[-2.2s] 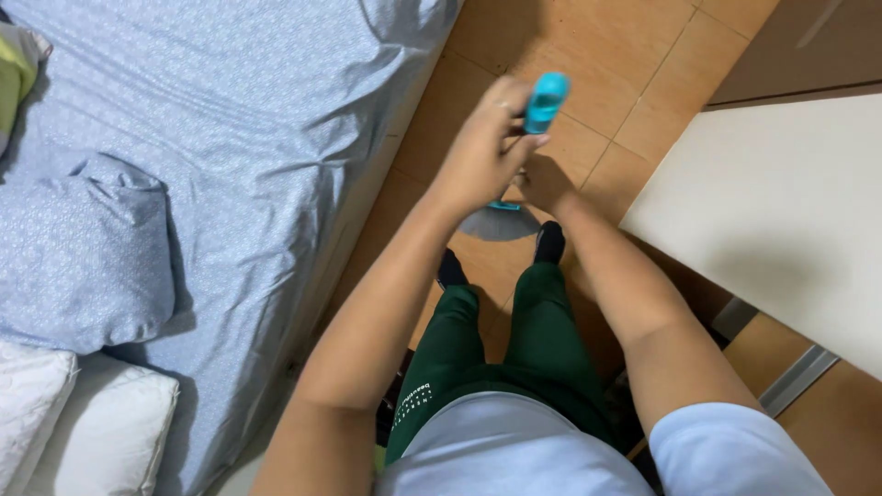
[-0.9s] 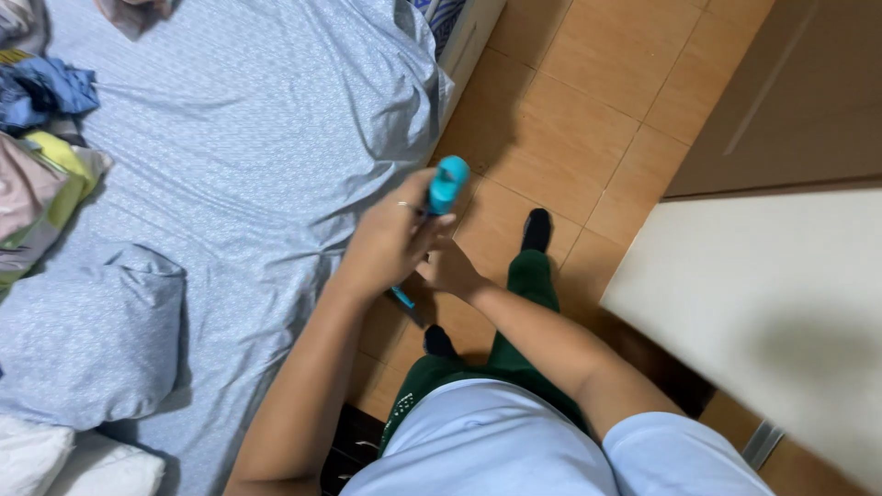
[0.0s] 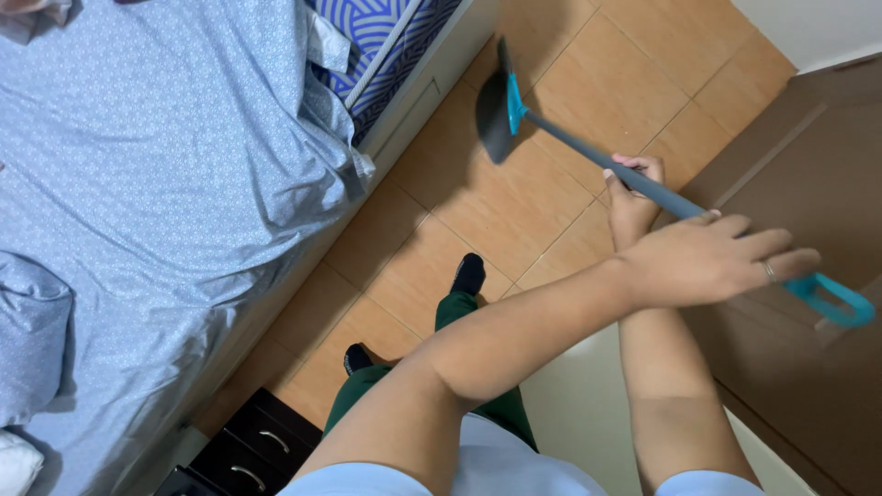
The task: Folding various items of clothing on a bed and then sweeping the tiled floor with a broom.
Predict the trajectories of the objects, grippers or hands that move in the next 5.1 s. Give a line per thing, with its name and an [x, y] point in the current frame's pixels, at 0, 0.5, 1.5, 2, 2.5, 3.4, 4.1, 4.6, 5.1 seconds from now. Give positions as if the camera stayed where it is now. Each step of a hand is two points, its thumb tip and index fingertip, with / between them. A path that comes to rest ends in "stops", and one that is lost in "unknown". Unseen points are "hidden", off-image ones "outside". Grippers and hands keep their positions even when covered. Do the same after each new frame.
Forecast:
grey and turquoise broom: [606, 161] [557, 220] [516, 254] [565, 85] outside outside outside outside outside
left hand: [757, 272]/[812, 250] [702, 277]/[738, 265] [585, 221]/[605, 193] [513, 70]/[517, 45] outside outside outside outside outside
right hand: [604, 172]/[625, 165] [553, 223]/[566, 216] [515, 264]/[531, 253] [564, 116]/[557, 100] outside outside outside outside outside

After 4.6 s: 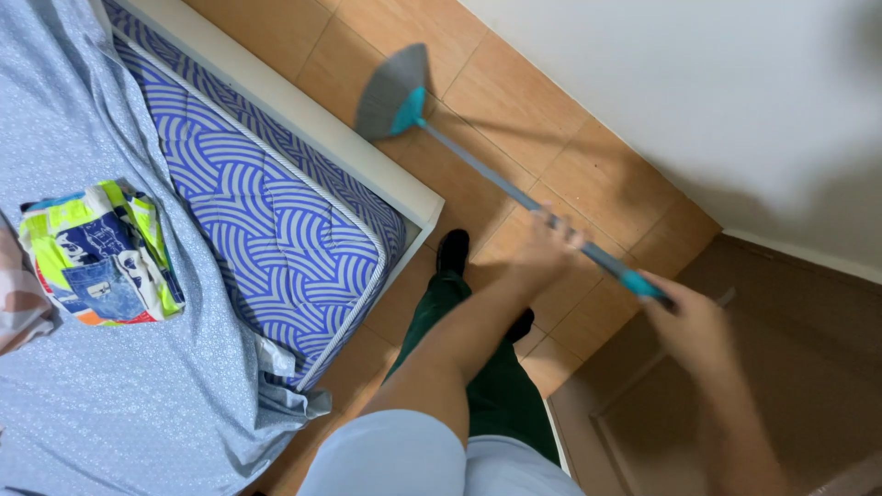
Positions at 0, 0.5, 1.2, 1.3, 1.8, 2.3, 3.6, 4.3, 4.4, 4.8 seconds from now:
grey and turquoise broom: [496, 182] [625, 217] [454, 14] [484, 57] [661, 260] [724, 385] outside outside outside outside
left hand: [564, 249]/[584, 228] [735, 336]/[787, 340] [486, 127]/[500, 111] [522, 162]/[550, 149] [695, 350]/[724, 348] [751, 395]/[779, 389] outside [806, 476]/[823, 471] outside outside/[851, 491]
right hand: [646, 301]/[647, 278] [821, 419]/[821, 404] [532, 166]/[539, 161] [574, 209]/[583, 201] [753, 447]/[769, 442] outside outside outside outside outside

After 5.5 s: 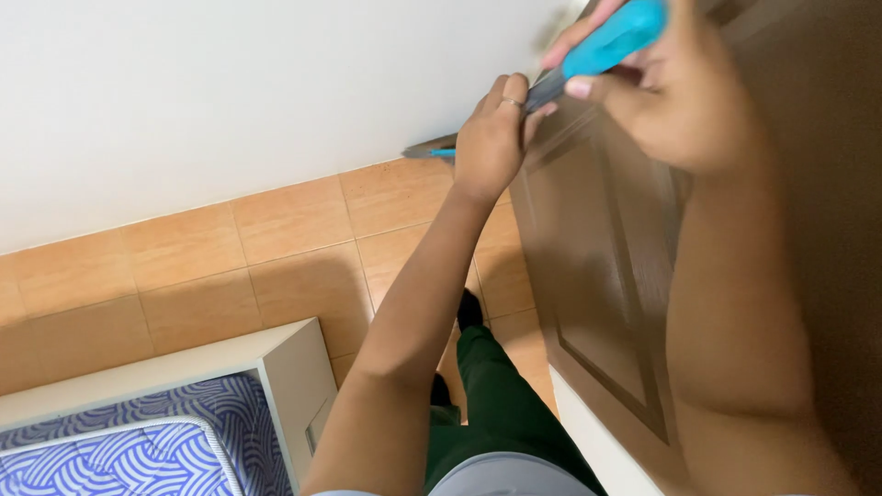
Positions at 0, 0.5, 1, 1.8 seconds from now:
grey and turquoise broom: [499, 117] [497, 82] [506, 119] [412, 460]
left hand: [549, 106]/[523, 91] [536, 71]/[524, 43] [488, 155]/[462, 84] outside
right hand: [569, 85]/[582, 38] [534, 42]/[551, 11] [590, 23]/outside outside

